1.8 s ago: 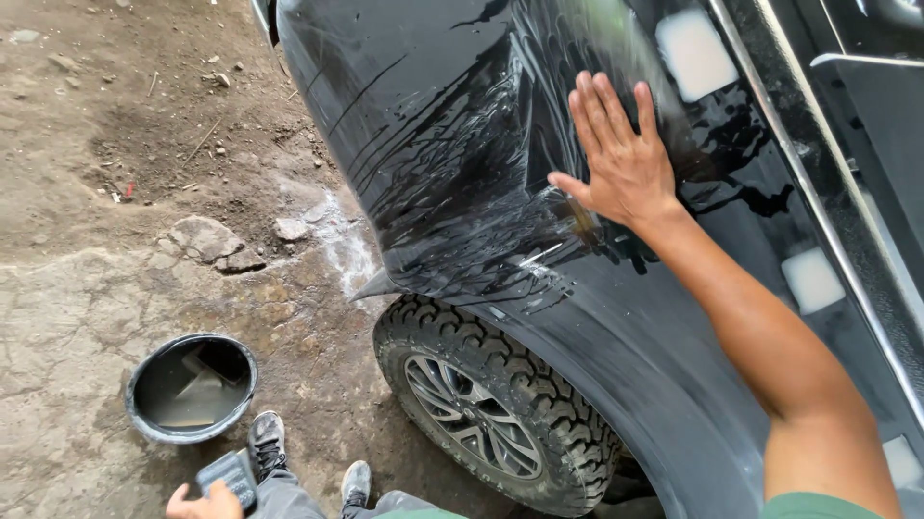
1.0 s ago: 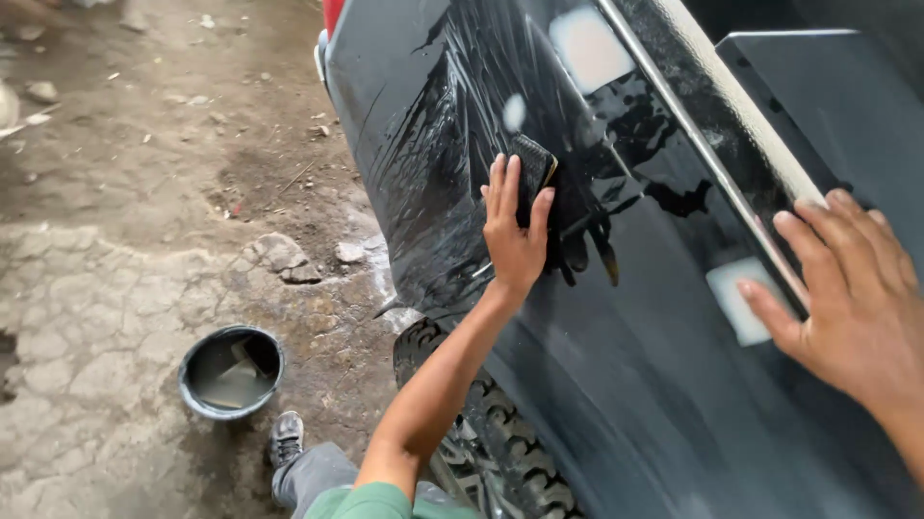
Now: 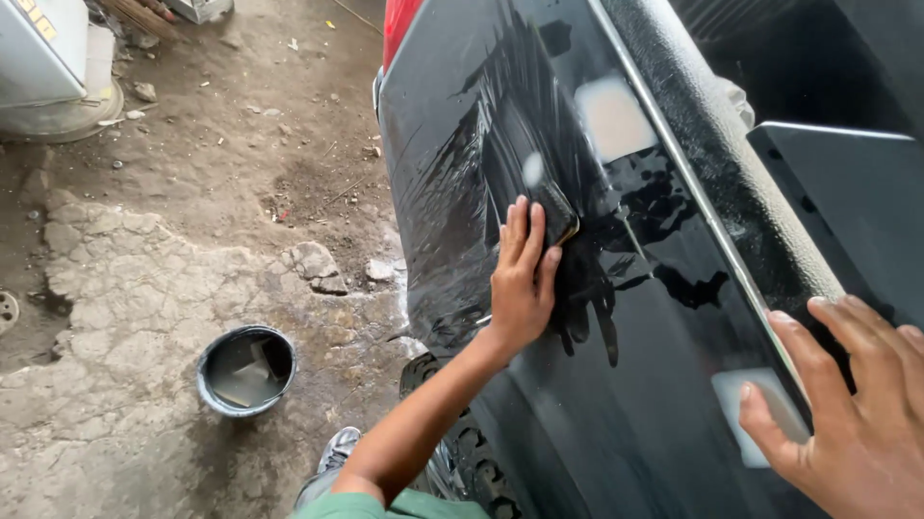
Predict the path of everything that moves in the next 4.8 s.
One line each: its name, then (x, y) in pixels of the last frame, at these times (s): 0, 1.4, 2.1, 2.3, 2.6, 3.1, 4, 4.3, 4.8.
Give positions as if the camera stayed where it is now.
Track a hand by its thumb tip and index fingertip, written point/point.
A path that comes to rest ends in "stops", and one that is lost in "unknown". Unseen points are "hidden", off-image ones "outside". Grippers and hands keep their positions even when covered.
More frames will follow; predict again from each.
black sanding block with sandpaper: (553, 213) (535, 151) (547, 134) (560, 156) (542, 174) (516, 110) (558, 199) (553, 193) (570, 110)
left hand: (542, 226)/(525, 185) (522, 195)/(529, 145) (526, 186)/(533, 136) (560, 188)/(540, 139) (548, 195)/(523, 154) (523, 126)/(503, 95) (550, 193)/(527, 158) (561, 217)/(540, 180) (571, 146)/(554, 100)
right hand: (761, 376)/(781, 319) (766, 387)/(786, 332) (768, 386)/(792, 337) (769, 378)/(792, 331) (761, 376)/(783, 321) (761, 383)/(784, 328) (764, 378)/(785, 318) (761, 374)/(783, 316) (751, 378)/(771, 324)

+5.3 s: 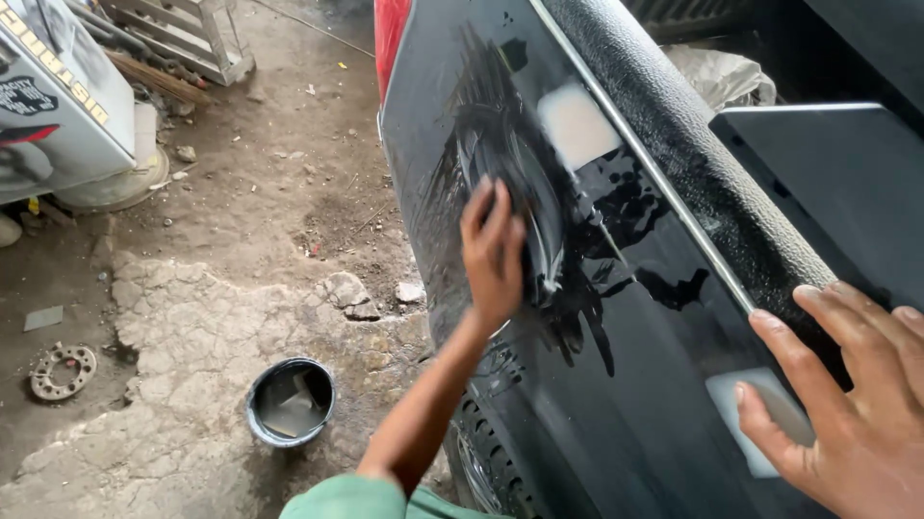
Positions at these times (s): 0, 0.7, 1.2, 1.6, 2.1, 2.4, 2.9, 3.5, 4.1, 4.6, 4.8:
black sanding block with sandpaper: (508, 202) (519, 233) (500, 197) (489, 191) (812, 345) (822, 348) (848, 351) (832, 339) (832, 351) (840, 347) (842, 347)
left hand: (517, 227)/(509, 194) (514, 233)/(518, 205) (513, 223)/(504, 194) (493, 214)/(475, 187) (635, 395)/(594, 315) (523, 187)/(482, 153) (522, 120)/(476, 101) (589, 247)/(528, 199) (527, 127)/(482, 90) (563, 175)/(510, 146) (576, 205)/(520, 169)
right hand: (754, 380)/(765, 320) (751, 385)/(760, 324) (751, 375)/(766, 313) (761, 387)/(776, 322) (780, 394)/(834, 385) (783, 405)/(824, 397) (803, 399)/(826, 379) (792, 393)/(821, 379) (785, 385)/(797, 373) (789, 382)/(807, 373) (793, 386)/(806, 377)

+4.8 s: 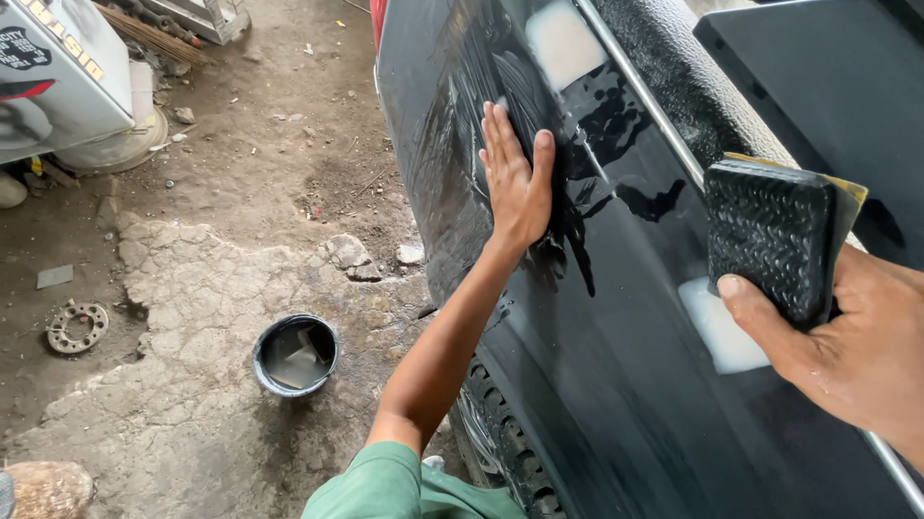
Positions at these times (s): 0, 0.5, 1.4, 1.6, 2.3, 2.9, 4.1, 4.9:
black sanding block with sandpaper: (774, 239) (769, 246) (644, 389) (452, 415) (266, 352) (312, 342) hidden hidden
light grey cloth: (297, 363) (297, 363) (297, 363) (297, 363) (297, 363) (315, 323) (282, 296) (276, 275)
left hand: (544, 135)/(493, 106) (545, 139)/(493, 102) (446, 419)/(453, 395) (311, 436)/(344, 429) (266, 352)/(254, 341) (315, 349)/(317, 345) (273, 283)/(296, 274) (293, 278)/(288, 277)
right hand: (728, 279)/(743, 272) (725, 285)/(743, 267) (617, 426)/(642, 412) (437, 453)/(453, 448) (309, 352)/(313, 344) (320, 339)/(333, 338) (295, 286)/(299, 286) (264, 317)/(264, 298)

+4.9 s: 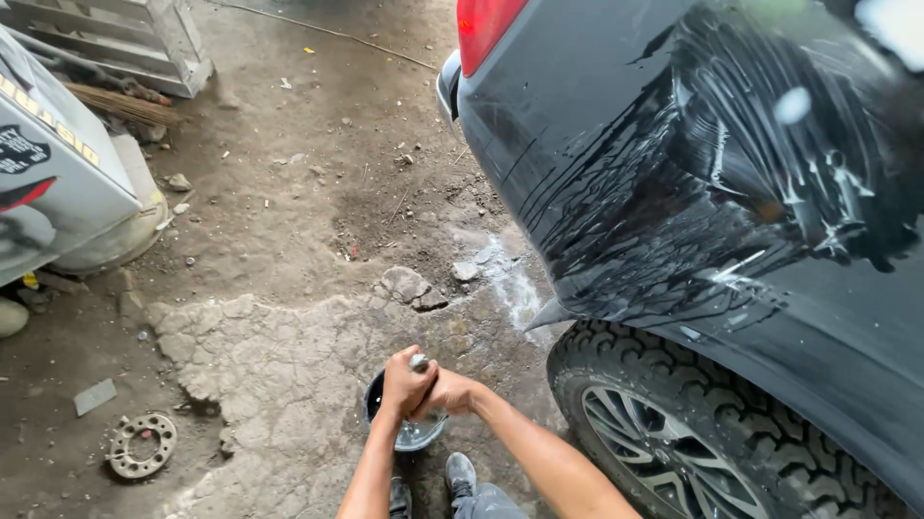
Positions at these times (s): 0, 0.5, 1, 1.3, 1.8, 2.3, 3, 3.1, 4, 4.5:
light grey cloth: (420, 366) (422, 365) (429, 384) (528, 416) (567, 451) (448, 437) (726, 434) (770, 445) outside (888, 57)
left hand: (434, 362)/(421, 362) (427, 362)/(421, 361) (426, 368)/(428, 370) (507, 368)/(512, 374) (575, 451)/(601, 418) (447, 461)/(431, 440) (722, 465)/(690, 373) (742, 471)/(692, 383) (753, 435)/(718, 402) (556, 376)/(541, 366)
right hand: (415, 422)/(401, 397) (404, 413)/(403, 392) (428, 432)/(439, 378) (532, 468)/(527, 391) outside/(552, 471) (454, 452)/(452, 432) (764, 420)/(738, 414) (836, 420)/(814, 419) outside (862, 84)/outside

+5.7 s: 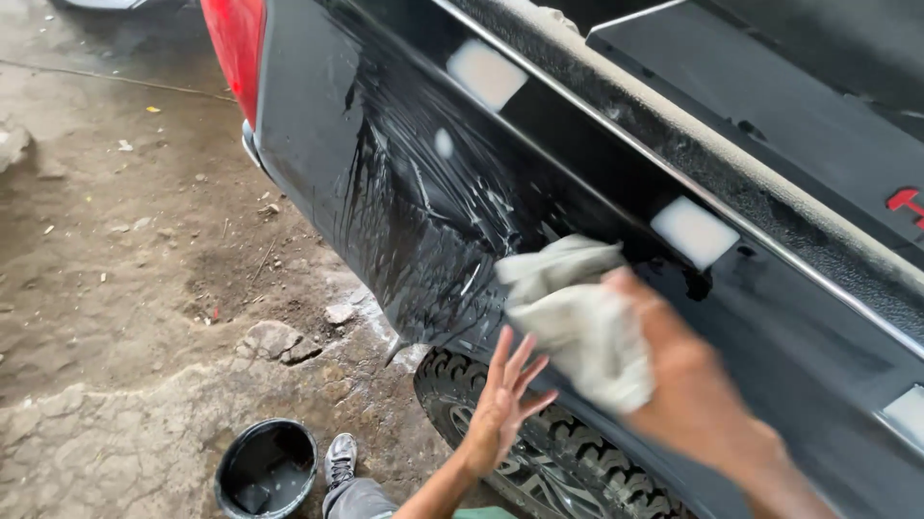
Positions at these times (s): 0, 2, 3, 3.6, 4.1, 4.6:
light grey cloth: (577, 317) (395, 299) (452, 280) (390, 126) (369, 162) (459, 267)
left hand: (506, 382)/(507, 350) (380, 272)/(395, 274) (490, 311)/(466, 293) (437, 105)/(396, 78) (393, 158)/(373, 137) (485, 297)/(482, 263)
right hand: (601, 371)/(622, 282) (625, 364)/(649, 305) (782, 279)/(794, 270) unknown

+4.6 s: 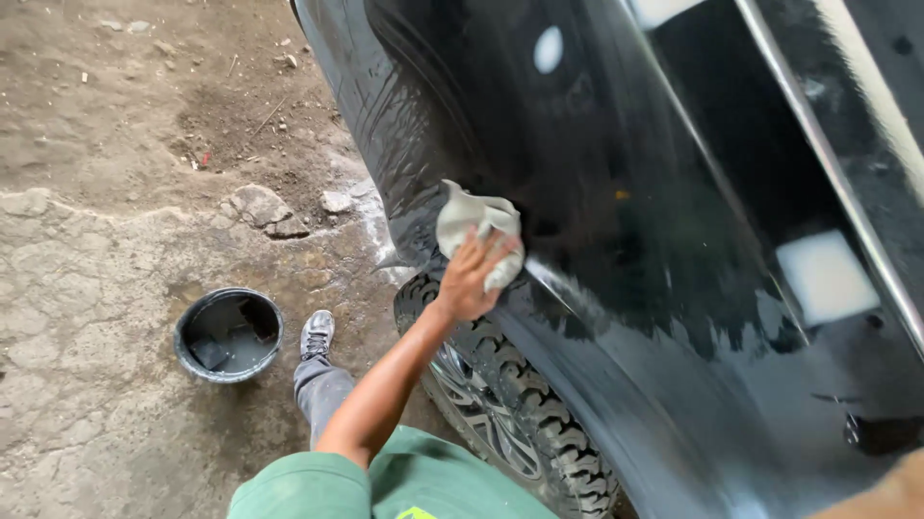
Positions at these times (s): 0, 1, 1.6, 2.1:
light grey cloth: (479, 234) (605, 411) (403, 245) (418, 269)
left hand: (498, 277)/(508, 239) (350, 409)/(353, 380) (282, 446)/(290, 436) (235, 435)/(248, 424)
right hand: (900, 424)/(888, 422) (543, 436)/(565, 386) (397, 273)/(380, 244) (427, 309)/(429, 306)

